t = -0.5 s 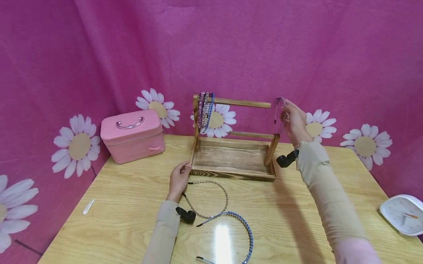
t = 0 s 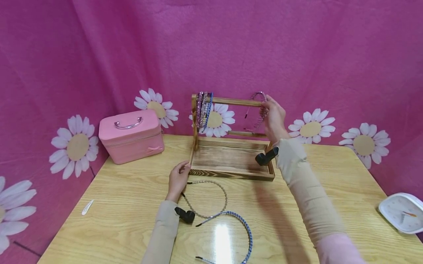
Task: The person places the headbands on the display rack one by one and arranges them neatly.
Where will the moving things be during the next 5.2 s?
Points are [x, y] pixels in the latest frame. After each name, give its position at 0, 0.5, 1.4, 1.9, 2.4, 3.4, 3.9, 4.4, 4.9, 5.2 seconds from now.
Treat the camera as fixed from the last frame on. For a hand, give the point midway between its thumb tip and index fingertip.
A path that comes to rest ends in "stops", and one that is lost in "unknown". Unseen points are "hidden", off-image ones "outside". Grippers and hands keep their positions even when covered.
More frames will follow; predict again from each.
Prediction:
pink beaded toothed headband: [256, 111] [230, 111] [215, 109] stops
blue beaded toothed headband: [229, 239] [229, 239] [229, 239] [229, 239] [229, 239] [229, 239] [230, 239] [230, 239] [235, 239] [236, 232]
right hand: [263, 100] [235, 101] [221, 106] [225, 118] [225, 147] [246, 221] [250, 238] [250, 239] [255, 245] [256, 241]

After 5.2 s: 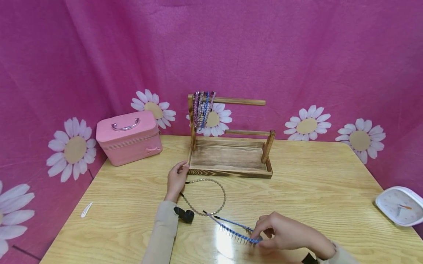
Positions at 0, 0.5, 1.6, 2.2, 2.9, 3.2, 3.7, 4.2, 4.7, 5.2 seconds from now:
blue beaded toothed headband: [235, 230] [251, 213] [289, 153] [289, 128] [266, 106] [251, 109] [225, 112] [217, 111] stops
right hand: [255, 238] [256, 209] [291, 143] [294, 115] [270, 94] [255, 97] [230, 97] [223, 104] [225, 117] [222, 150]

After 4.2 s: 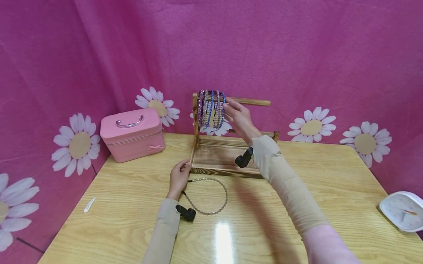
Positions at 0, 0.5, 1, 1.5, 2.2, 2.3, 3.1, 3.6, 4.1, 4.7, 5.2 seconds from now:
thin gold beaded headband: [206, 196] [206, 196] [206, 196] [206, 196] [215, 199] [219, 200] [224, 203] [231, 183] [250, 179] [285, 153] [293, 129]
right hand: [227, 103] [229, 117] [225, 150] [226, 189] [229, 210] [230, 211] [232, 209] [236, 186] [255, 171] [289, 144] [296, 118]

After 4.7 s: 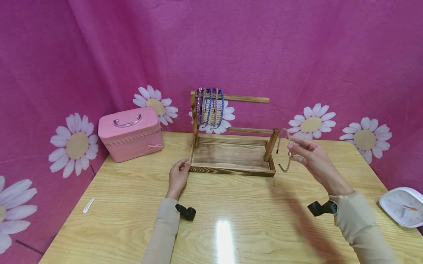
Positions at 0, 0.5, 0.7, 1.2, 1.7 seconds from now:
thin gold beaded headband: [284, 150] [292, 126] [288, 118] [272, 106] hidden
right hand: [288, 142] [295, 115] [290, 107] [272, 96] unknown

